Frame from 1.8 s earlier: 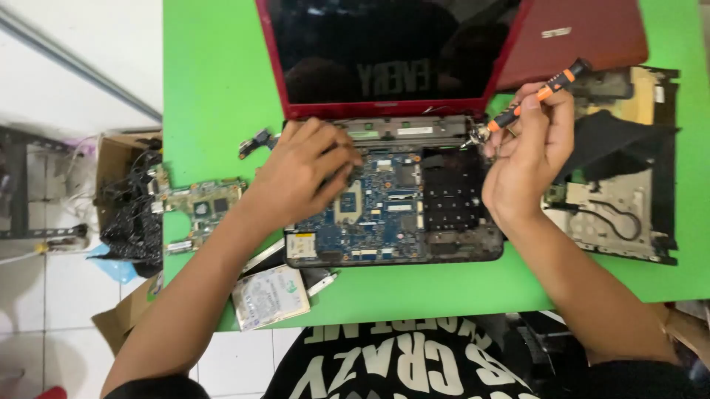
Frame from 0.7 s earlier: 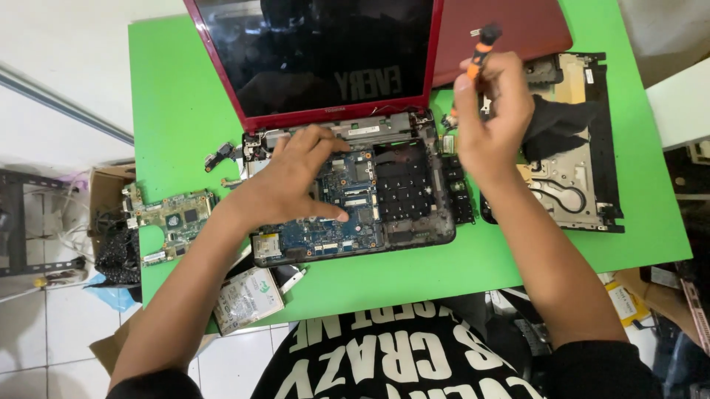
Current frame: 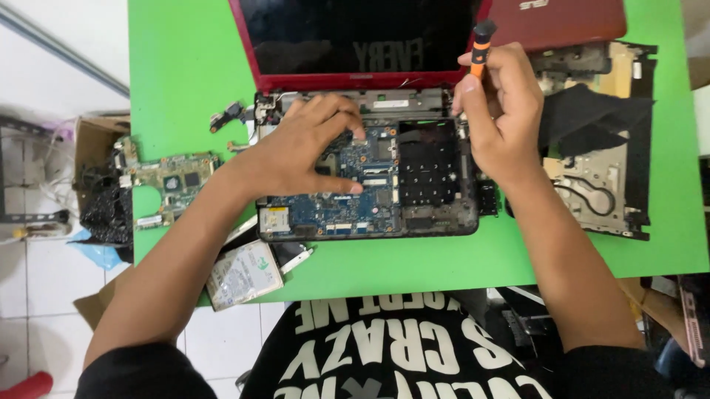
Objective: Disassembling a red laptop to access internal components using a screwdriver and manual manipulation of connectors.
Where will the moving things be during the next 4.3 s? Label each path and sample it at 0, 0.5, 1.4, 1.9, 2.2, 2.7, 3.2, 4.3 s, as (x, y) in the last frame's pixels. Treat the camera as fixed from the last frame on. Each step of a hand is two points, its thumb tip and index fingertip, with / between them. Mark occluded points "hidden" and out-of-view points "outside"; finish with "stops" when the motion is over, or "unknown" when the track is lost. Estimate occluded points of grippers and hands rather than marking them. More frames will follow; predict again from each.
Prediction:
orange and black screwdriver: (477, 69) (417, 142) (428, 173) (428, 175) (431, 174) (427, 173) (434, 172) (439, 174)
left hand: (361, 191)/(360, 143) (355, 180)/(360, 151) (378, 203)/(379, 163) (381, 192)/(377, 159) (381, 193)/(378, 151) (383, 179)/(374, 141) (359, 157)/(365, 121) (243, 101)/(241, 113)
right hand: (470, 75)/(462, 69) (415, 148)/(415, 145) (421, 229)/(413, 174) (422, 233)/(418, 180) (423, 232)/(423, 182) (420, 229)/(426, 181) (421, 230)/(426, 179) (425, 229)/(425, 175)

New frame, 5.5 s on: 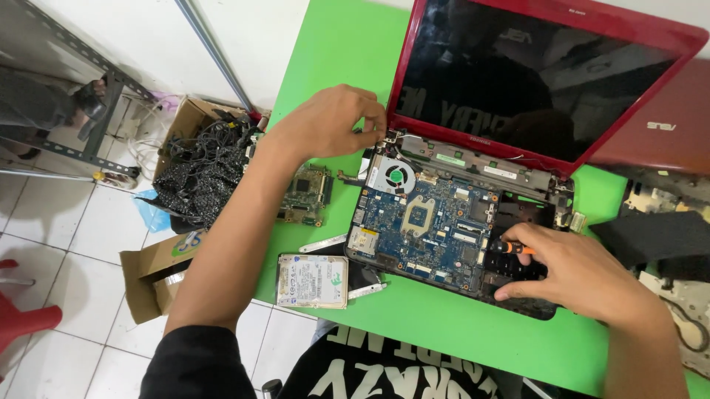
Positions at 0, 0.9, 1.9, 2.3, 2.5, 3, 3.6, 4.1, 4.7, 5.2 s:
orange and black screwdriver: (526, 249) (557, 202) (405, 110) (404, 112) (405, 110) (404, 113) (402, 111) (389, 112) (387, 110) (402, 116)
left hand: (380, 135)/(375, 140) (463, 276)/(452, 241) (386, 101)/(378, 118) (377, 136)/(382, 128) (378, 138)/(381, 128) (376, 140)/(381, 130) (377, 139)/(385, 130) (371, 102)/(395, 81) (392, 108)/(406, 84) (416, 121)/(394, 110)
right hand: (496, 297)/(504, 245) (546, 208)/(531, 214) (388, 126)/(388, 116) (389, 127)/(389, 115) (390, 127)/(389, 115) (388, 129)/(385, 117) (387, 128)/(386, 118) (379, 132)/(377, 117) (382, 133)/(373, 118) (387, 136)/(381, 138)

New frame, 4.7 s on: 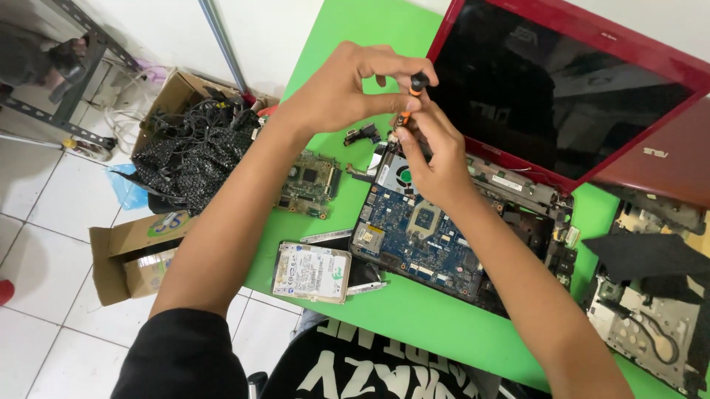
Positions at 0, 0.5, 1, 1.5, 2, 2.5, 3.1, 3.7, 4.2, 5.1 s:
orange and black screwdriver: (409, 105) (423, 114) (423, 104) (416, 107) (429, 109) (423, 115) (410, 105) (403, 114) (407, 113) (404, 121)
left hand: (417, 103)/(435, 81) (441, 120)/(421, 106) (445, 110)/(409, 93) (433, 106)/(429, 83) (433, 121)/(424, 107) (431, 128)/(416, 113) (415, 116)/(407, 103) (413, 131)/(420, 125) (416, 132)/(421, 116) (406, 140)/(414, 124)
right hand: (400, 129)/(391, 112) (402, 132)/(396, 134) (404, 130)/(402, 120) (399, 131)/(391, 121) (436, 115)/(458, 74) (431, 123)/(433, 98) (427, 145)/(420, 80) (430, 144)/(410, 92) (439, 141)/(416, 93) (446, 140)/(418, 97)

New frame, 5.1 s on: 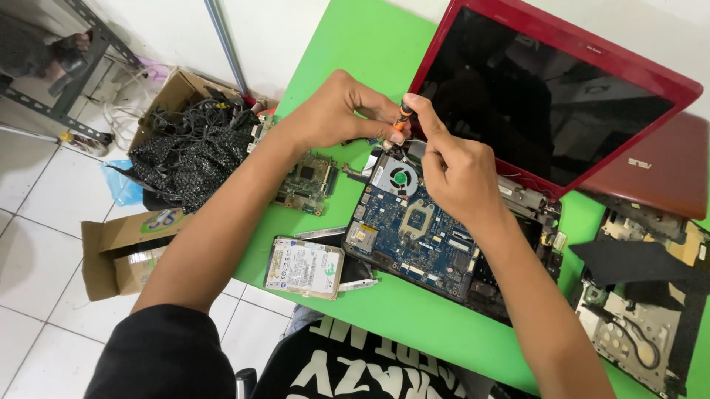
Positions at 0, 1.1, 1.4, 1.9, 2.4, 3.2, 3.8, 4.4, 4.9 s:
left hand: (401, 140)/(410, 126) (413, 143)/(388, 129) (410, 142)/(415, 129) (403, 144)/(403, 127) (411, 145)/(406, 126) (402, 139)/(412, 131) (412, 147)/(407, 127) (410, 133)/(427, 117) (400, 131)/(414, 115)

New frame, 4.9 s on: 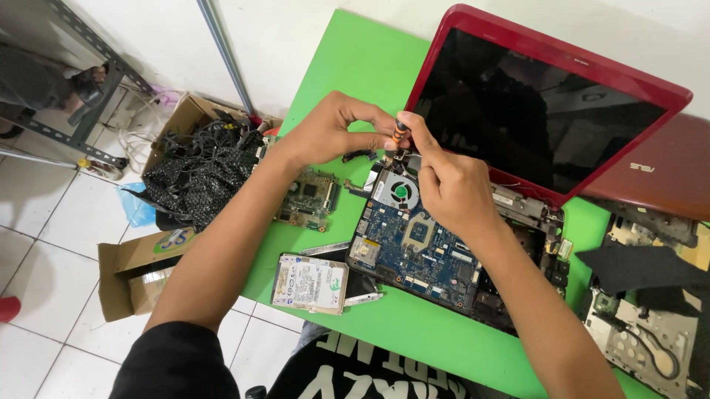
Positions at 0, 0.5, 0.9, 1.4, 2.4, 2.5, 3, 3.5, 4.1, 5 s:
left hand: (395, 148)/(407, 133) (401, 156)/(400, 137) (402, 154)/(403, 140) (402, 156)/(404, 145) (401, 153)/(412, 137) (400, 156)/(409, 138) (405, 158)/(401, 135) (392, 151)/(407, 140) (399, 156)/(411, 141) (399, 158)/(402, 150)

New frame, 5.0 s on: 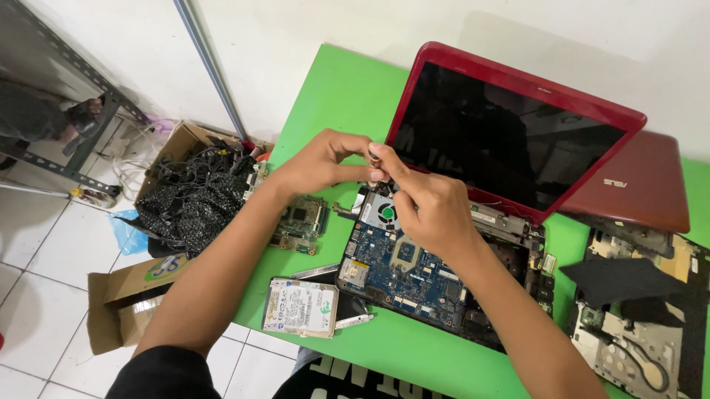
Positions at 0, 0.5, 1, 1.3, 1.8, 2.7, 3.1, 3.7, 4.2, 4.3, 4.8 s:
orange and black screwdriver: (375, 164) (379, 163) (381, 167) (377, 166) (381, 166) (386, 164) (383, 157) (375, 158) (385, 156) (382, 157) (389, 151)
left hand: (382, 182)/(385, 174) (382, 180)/(383, 165) (385, 183)/(378, 165) (380, 182)/(387, 162) (392, 186)/(375, 170) (389, 183)/(383, 165) (388, 178)/(376, 163) (372, 182)/(376, 158) (385, 189)/(380, 166) (383, 179)/(380, 164) (381, 178)/(386, 156)
right hand: (411, 182)/(381, 146) (416, 180)/(385, 142) (412, 180)/(384, 143) (412, 183)/(381, 145) (416, 178)/(385, 140) (380, 173)/(378, 146) (370, 168)/(373, 135) (370, 165)/(376, 148) (377, 161)/(383, 148) (377, 161)/(381, 148) (385, 160)/(391, 145)

